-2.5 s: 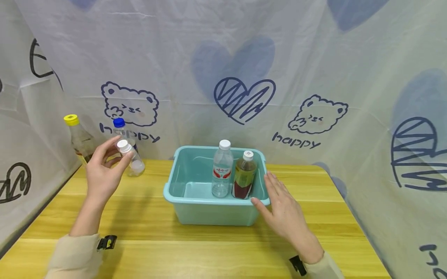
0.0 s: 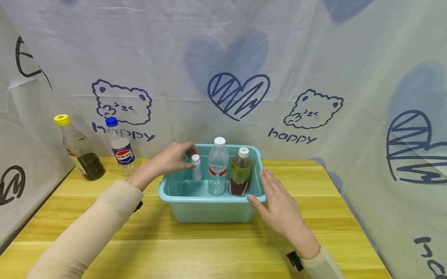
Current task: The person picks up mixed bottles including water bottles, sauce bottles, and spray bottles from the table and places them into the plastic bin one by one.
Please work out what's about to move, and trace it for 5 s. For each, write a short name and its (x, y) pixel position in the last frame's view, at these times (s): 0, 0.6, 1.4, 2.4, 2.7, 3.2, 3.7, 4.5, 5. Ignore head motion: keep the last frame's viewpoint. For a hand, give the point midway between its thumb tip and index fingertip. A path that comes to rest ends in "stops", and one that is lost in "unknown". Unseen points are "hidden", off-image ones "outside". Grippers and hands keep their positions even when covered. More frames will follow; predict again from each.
small clear spray bottle with white top: (196, 167) (195, 176) stops
left hand: (197, 160) (195, 166) (196, 168) (195, 165) (192, 158) (164, 141) (126, 130) (117, 132) (119, 133)

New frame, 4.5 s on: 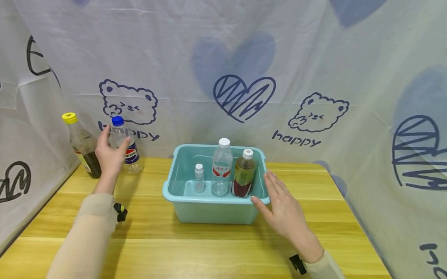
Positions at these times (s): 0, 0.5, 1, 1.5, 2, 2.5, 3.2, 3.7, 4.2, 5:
Pepsi bottle with blue cap: (126, 146) (127, 146) (126, 147) (126, 145) (126, 141) (126, 137) (149, 138) (163, 139) (198, 154) (236, 169)
left hand: (122, 131) (125, 132) (124, 132) (123, 133) (121, 130) (119, 126) (140, 127) (155, 128) (191, 141) (233, 156)

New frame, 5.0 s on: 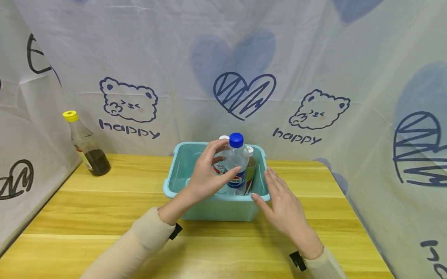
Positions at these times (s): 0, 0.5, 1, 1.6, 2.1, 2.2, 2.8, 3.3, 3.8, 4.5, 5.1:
Pepsi bottle with blue cap: (236, 167) (244, 174) (246, 179) (250, 180) stops
left hand: (233, 154) (242, 163) (245, 168) (247, 169) (246, 166) (245, 164) (219, 150) (172, 140) (130, 135) (95, 133) (87, 131)

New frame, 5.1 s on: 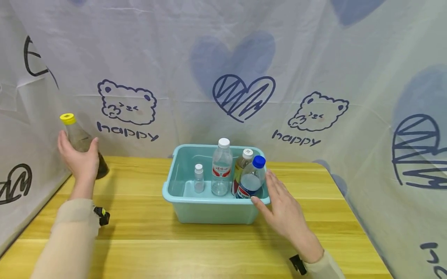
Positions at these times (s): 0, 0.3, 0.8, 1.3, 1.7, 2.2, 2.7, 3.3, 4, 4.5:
dark sauce bottle with yellow cap: (84, 145) (84, 145) (84, 146) (88, 148) (90, 151) (89, 155) (95, 151) (100, 143) (129, 136) (175, 148)
left hand: (84, 133) (86, 133) (86, 133) (89, 134) (91, 137) (93, 141) (98, 139) (104, 133) (130, 126) (171, 136)

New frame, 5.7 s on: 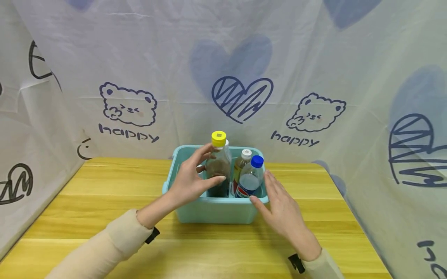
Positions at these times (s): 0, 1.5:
dark sauce bottle with yellow cap: (219, 167) (219, 178)
left hand: (219, 160) (221, 173)

